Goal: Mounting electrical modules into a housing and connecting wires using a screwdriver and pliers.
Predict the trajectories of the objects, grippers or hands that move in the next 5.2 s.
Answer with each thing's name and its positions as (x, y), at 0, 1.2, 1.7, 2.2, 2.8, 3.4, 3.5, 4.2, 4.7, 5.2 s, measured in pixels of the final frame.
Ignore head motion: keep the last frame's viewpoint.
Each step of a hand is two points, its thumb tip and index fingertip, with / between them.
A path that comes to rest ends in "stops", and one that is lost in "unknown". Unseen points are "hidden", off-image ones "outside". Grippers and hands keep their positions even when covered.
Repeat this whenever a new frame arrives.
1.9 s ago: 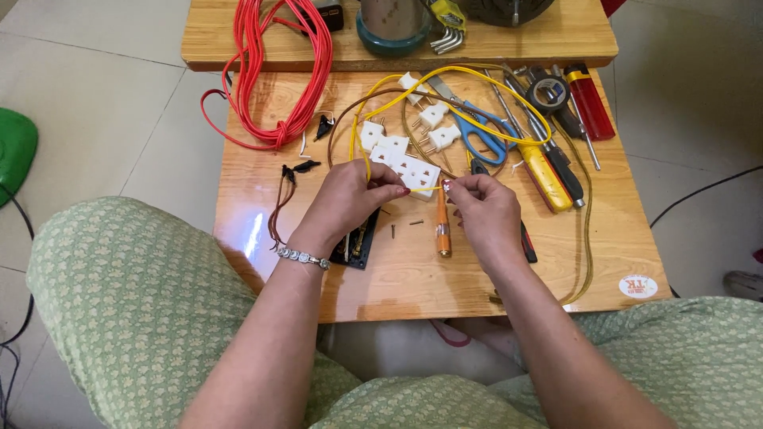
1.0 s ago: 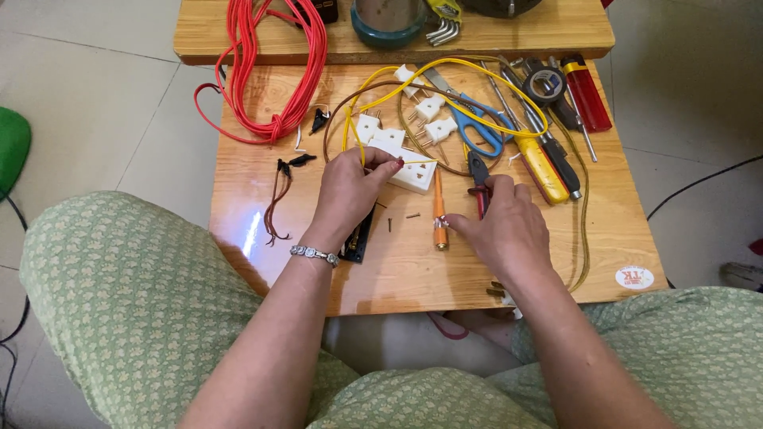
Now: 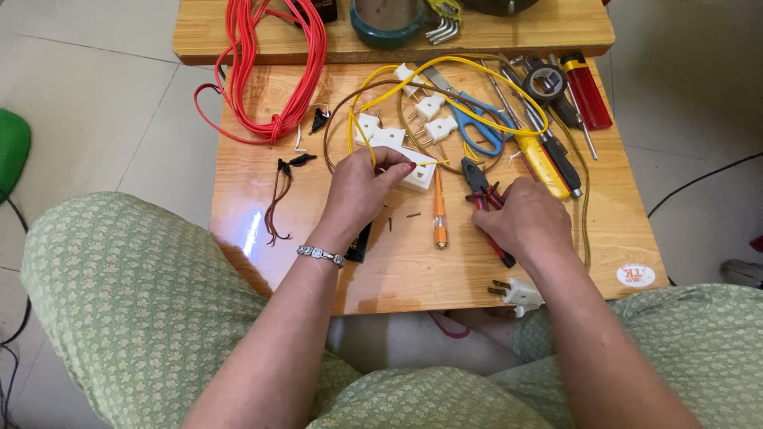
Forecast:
red and black pliers: (484, 198) (433, 177) (429, 173) (428, 172) (425, 176) (426, 182) (424, 182) (424, 187) (424, 192) (424, 206)
left hand: (405, 170)/(406, 165) (387, 144)/(390, 142) (392, 147)/(400, 147) (396, 152)/(404, 149) (396, 150)/(400, 149) (396, 154)/(399, 154) (394, 156)/(397, 155) (398, 162)/(396, 161) (396, 170)/(395, 167) (397, 185)/(397, 182)
right hand: (475, 217)/(510, 205) (433, 219)/(424, 190) (426, 216)/(421, 188) (424, 217)/(419, 188) (426, 220)/(419, 188) (421, 210)/(416, 203) (420, 211)/(416, 202) (418, 214)/(417, 206) (417, 219)/(415, 213) (419, 237)/(421, 221)

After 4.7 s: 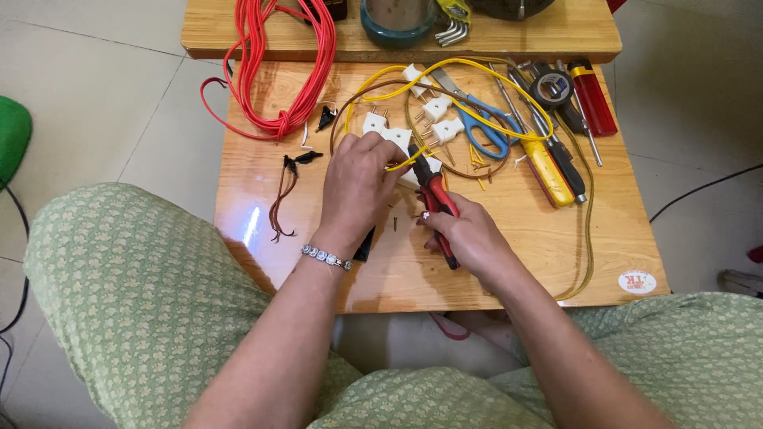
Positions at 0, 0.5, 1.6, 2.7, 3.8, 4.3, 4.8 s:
red and black pliers: (433, 192) (433, 205) (437, 203) (436, 207) (435, 198) stops
left hand: (405, 169)/(404, 165) (406, 184)/(406, 181) (408, 180)/(411, 181) (411, 185)/(414, 184) (404, 171)/(410, 173) (408, 169)/(411, 170) (411, 174)/(411, 172)
right hand: (425, 218)/(422, 213) (427, 236)/(428, 221) (429, 235)/(425, 230) (429, 238)/(433, 222) (430, 221)/(428, 212) (430, 215)/(420, 210) (433, 225)/(436, 210)

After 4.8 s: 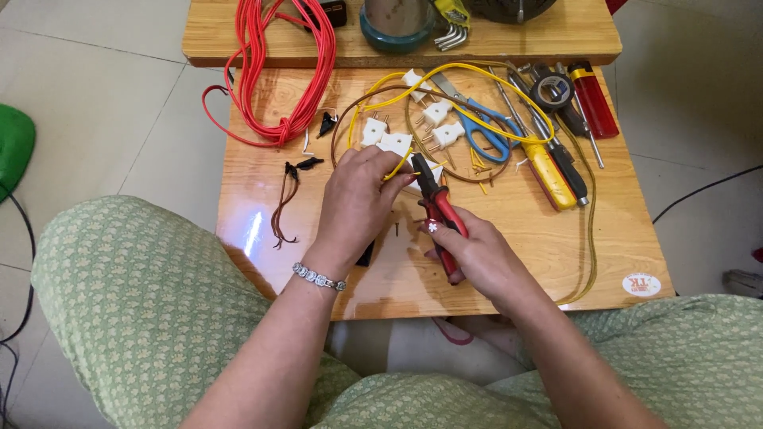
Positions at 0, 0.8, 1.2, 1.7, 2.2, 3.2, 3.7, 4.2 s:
left hand: (409, 178)/(409, 176) (398, 165)/(399, 164) (398, 167)/(400, 165) (400, 170)/(399, 169) (407, 168)/(409, 165) (409, 182)/(413, 180) (410, 185)/(413, 175) (406, 179)/(409, 180)
right hand: (432, 229)/(435, 214) (425, 214)/(426, 201) (415, 215)/(425, 197) (416, 216)/(426, 200) (419, 211)/(418, 196) (420, 218)/(427, 199) (426, 222)/(433, 201) (418, 214)/(427, 195)

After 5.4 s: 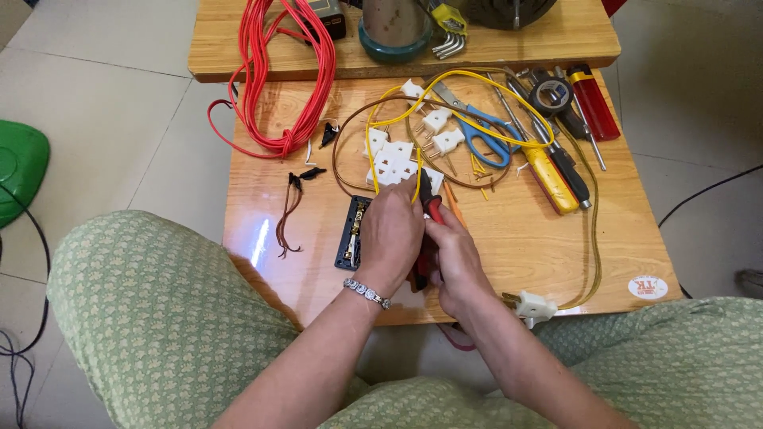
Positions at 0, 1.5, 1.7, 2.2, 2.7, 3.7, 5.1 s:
left hand: (412, 197)/(416, 176) (404, 185)/(406, 183) (400, 182)/(404, 179) (390, 174)/(396, 173) (397, 180)/(400, 177) (397, 185)/(402, 184) (400, 182)/(400, 184)
right hand: (429, 224)/(435, 204) (424, 219)/(432, 199) (424, 215)/(430, 196) (423, 219)/(428, 197) (423, 217)/(427, 190) (426, 219)/(430, 195) (427, 218)/(433, 195)

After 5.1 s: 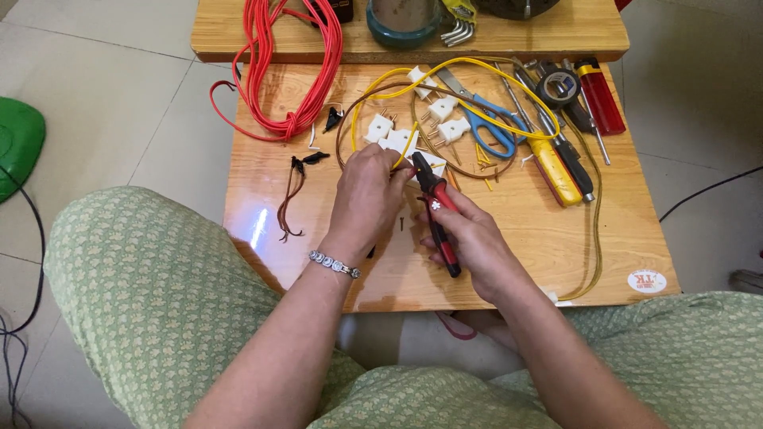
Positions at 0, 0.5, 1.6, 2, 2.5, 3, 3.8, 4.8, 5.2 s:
left hand: (408, 172)/(408, 174) (408, 172)/(410, 171) (405, 164)/(407, 167) (404, 166)/(408, 170) (407, 168)/(411, 172) (407, 172)/(407, 179) (394, 158)/(402, 149) (407, 167)/(410, 159) (417, 172)/(423, 166)
right hand: (435, 209)/(441, 186) (428, 204)/(433, 183) (438, 198)/(437, 179) (438, 201)/(435, 181) (441, 193)/(435, 177) (433, 205)/(440, 182) (436, 200)/(443, 178) (433, 202)/(442, 176) (424, 212)/(430, 201)

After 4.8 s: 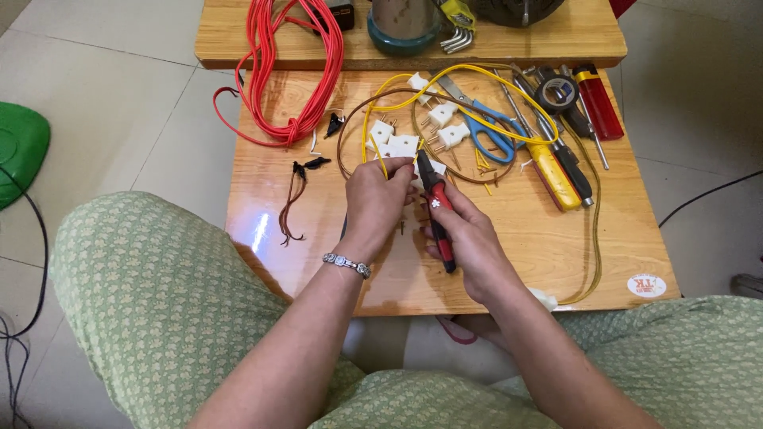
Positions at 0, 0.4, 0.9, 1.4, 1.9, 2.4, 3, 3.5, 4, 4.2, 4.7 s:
left hand: (407, 172)/(410, 163) (417, 176)/(423, 171) (421, 180)/(422, 173) (424, 181)/(426, 171) (423, 184)/(424, 174) (422, 186)/(425, 176) (420, 187)/(423, 179) (421, 186)/(422, 178) (426, 181)/(425, 175) (420, 177)/(422, 178) (413, 174)/(416, 173)
right hand: (432, 206)/(441, 181) (424, 216)/(430, 206) (427, 221)/(430, 219) (432, 225)/(434, 218) (428, 226)/(430, 218) (428, 226)/(430, 217) (427, 226)/(432, 218) (429, 223)/(434, 217) (425, 223)/(428, 217) (426, 228)/(427, 221) (426, 220)/(427, 214)

